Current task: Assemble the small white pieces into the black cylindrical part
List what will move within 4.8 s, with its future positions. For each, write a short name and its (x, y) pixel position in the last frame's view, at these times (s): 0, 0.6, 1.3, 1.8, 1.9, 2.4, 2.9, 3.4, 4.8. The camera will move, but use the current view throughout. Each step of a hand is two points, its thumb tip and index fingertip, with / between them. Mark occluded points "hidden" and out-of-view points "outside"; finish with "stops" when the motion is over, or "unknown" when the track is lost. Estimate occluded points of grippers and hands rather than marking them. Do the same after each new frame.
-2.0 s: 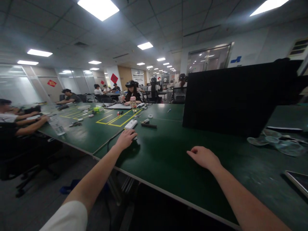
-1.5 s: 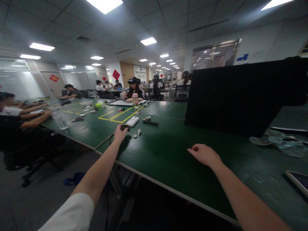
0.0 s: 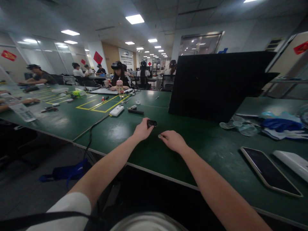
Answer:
black cylindrical housing: (152, 123) (155, 128) (156, 133) (158, 132) (158, 132) (157, 133) (157, 133) (159, 134) (161, 133)
small white piece with stem: (124, 120) (124, 120) (124, 120) (124, 120) (171, 140) (164, 130) (164, 132) (164, 136) (168, 136)
left hand: (152, 126)/(149, 119) (155, 131)/(154, 124) (160, 138)/(161, 129) (158, 136)/(159, 128) (158, 135)/(158, 127) (160, 138)/(159, 130) (160, 138)/(159, 130) (161, 139)/(160, 131) (165, 138)/(162, 131)
right hand: (160, 137)/(160, 136) (158, 137)/(160, 137) (161, 131)/(159, 131) (172, 134)/(169, 129) (172, 141)/(168, 136) (164, 131)/(164, 128) (166, 131)/(165, 131) (167, 132)/(167, 133) (168, 130)/(170, 135)

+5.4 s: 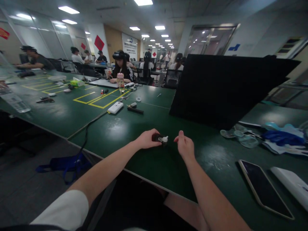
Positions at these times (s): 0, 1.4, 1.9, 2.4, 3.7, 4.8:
black cylindrical housing: (158, 138) (123, 114) (163, 135) (166, 128) (158, 135) (161, 139)
small white disc: (160, 139) (129, 134) (129, 134) (129, 134) (166, 140) (161, 139)
small white piece with stem: (165, 139) (128, 125) (128, 125) (128, 125) hidden (171, 137)
left hand: (161, 144)/(160, 135) (124, 115)/(121, 111) (165, 139)/(163, 132) (167, 131)/(163, 124) (158, 139)/(159, 131) (162, 143)/(160, 135)
right hand: (180, 131)/(175, 141) (179, 131)/(174, 141) (192, 128)/(183, 137) (184, 131)/(181, 136) (168, 141)/(167, 144) (173, 135)/(172, 132)

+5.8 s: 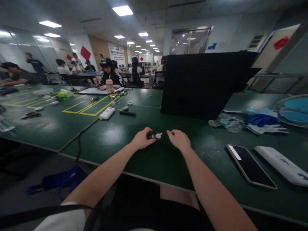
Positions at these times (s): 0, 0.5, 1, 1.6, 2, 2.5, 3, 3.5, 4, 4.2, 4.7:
black cylindrical housing: (152, 136) (131, 129) (105, 127) (144, 127) (160, 130) (146, 128) (149, 135) (150, 133) (149, 134) (150, 134) (151, 136)
small white disc: (153, 136) (132, 129) (111, 132) (139, 136) (161, 139) (158, 137) (154, 134) (150, 134) (150, 134) (151, 134) (154, 136)
small white piece with stem: (159, 135) (137, 130) (118, 132) (141, 139) (161, 144) (163, 144) (165, 144) (167, 144) (158, 137) stops
left hand: (155, 140)/(152, 133) (133, 134)/(132, 125) (107, 129)/(107, 122) (147, 129)/(144, 124) (161, 129)/(159, 124) (147, 130)/(144, 123) (153, 139)/(153, 131) (150, 136)/(149, 129) (150, 137)/(150, 129) (150, 137)/(150, 129) (153, 141)/(153, 132)
right hand: (167, 131)/(168, 137) (166, 136)/(168, 137) (165, 136)/(167, 137) (169, 128)/(169, 137) (174, 124)/(171, 133) (157, 140)/(158, 139) (156, 136)/(154, 136) (165, 133)/(172, 138) (160, 138)/(159, 136) (161, 135)/(159, 134) (161, 131)/(163, 136)

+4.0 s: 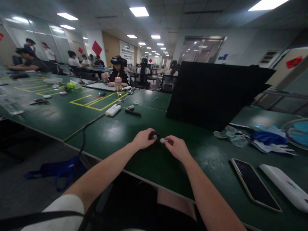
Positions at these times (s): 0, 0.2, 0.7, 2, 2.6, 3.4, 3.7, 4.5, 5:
black cylindrical housing: (154, 136) (154, 136) (156, 138) (152, 137) (122, 128) (164, 137) (176, 145) (156, 140) (156, 139)
small white piece with stem: (163, 141) (164, 139) (163, 141) (159, 137) (127, 130) hidden hidden hidden hidden
left hand: (155, 140)/(155, 132) (155, 140)/(155, 132) (157, 144)/(158, 135) (153, 140)/(153, 133) (120, 129)/(125, 123) (165, 142)/(164, 133) (177, 148)/(177, 139) (158, 145)/(159, 136) (158, 145)/(158, 136)
right hand: (165, 142)/(164, 140) (166, 140)/(164, 138) (167, 136)/(168, 141) (172, 142)/(175, 146) (172, 142)/(175, 146) (179, 135)/(179, 143) (186, 129)/(182, 138) (160, 142)/(159, 143) (161, 143)/(160, 143)

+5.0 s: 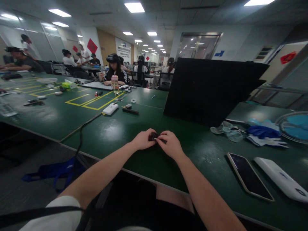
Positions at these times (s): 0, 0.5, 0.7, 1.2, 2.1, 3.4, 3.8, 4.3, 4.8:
black cylindrical housing: (153, 137) (153, 137) (155, 137) (154, 136) (153, 137) (120, 126) (106, 119) (132, 120) (177, 142)
small white disc: (156, 139) (157, 139) (156, 137) (155, 137) (156, 138) hidden (110, 129) hidden hidden
small white piece with stem: hidden (181, 142) (181, 142) (173, 140) (160, 137) (124, 127) (119, 128) hidden hidden
left hand: (155, 142)/(156, 134) (156, 143)/(157, 134) (155, 142)/(155, 133) (155, 140)/(154, 132) (156, 143)/(154, 135) (120, 128)/(124, 121) (107, 123)/(104, 115) (132, 121)/(128, 117) (177, 147)/(175, 138)
right hand: (158, 140)/(157, 140) (161, 138)/(160, 139) (178, 135)/(178, 132) (173, 141)/(171, 138) (165, 135)/(164, 131) (167, 141)/(168, 141) (167, 141)/(168, 140) (168, 139)/(169, 140) (184, 126)/(180, 134)

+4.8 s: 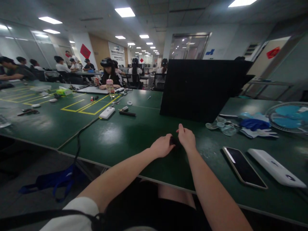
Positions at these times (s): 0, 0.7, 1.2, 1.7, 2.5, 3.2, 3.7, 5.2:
black cylindrical housing: (174, 141) (148, 134) (149, 136) (150, 137) (150, 135) (150, 137) (147, 135) (164, 135)
small white disc: hidden (164, 139) (159, 139) (154, 138) (151, 136) (153, 138) (152, 136) hidden
small white piece with stem: hidden hidden hidden hidden (168, 135) (158, 138) (156, 135) hidden
left hand: (175, 145)/(173, 136) (149, 137)/(148, 129) (152, 142)/(152, 133) (152, 141)/(152, 133) (151, 139)/(150, 131) (153, 143)/(151, 135) (150, 140)/(148, 133) (166, 138)/(162, 131)
right hand: (180, 124)/(177, 132) (158, 141)/(157, 139) (154, 140)/(152, 140) (158, 138)/(157, 139) (167, 137)/(167, 135) (164, 131)/(164, 135) (168, 131)/(171, 142) (184, 123)/(177, 131)

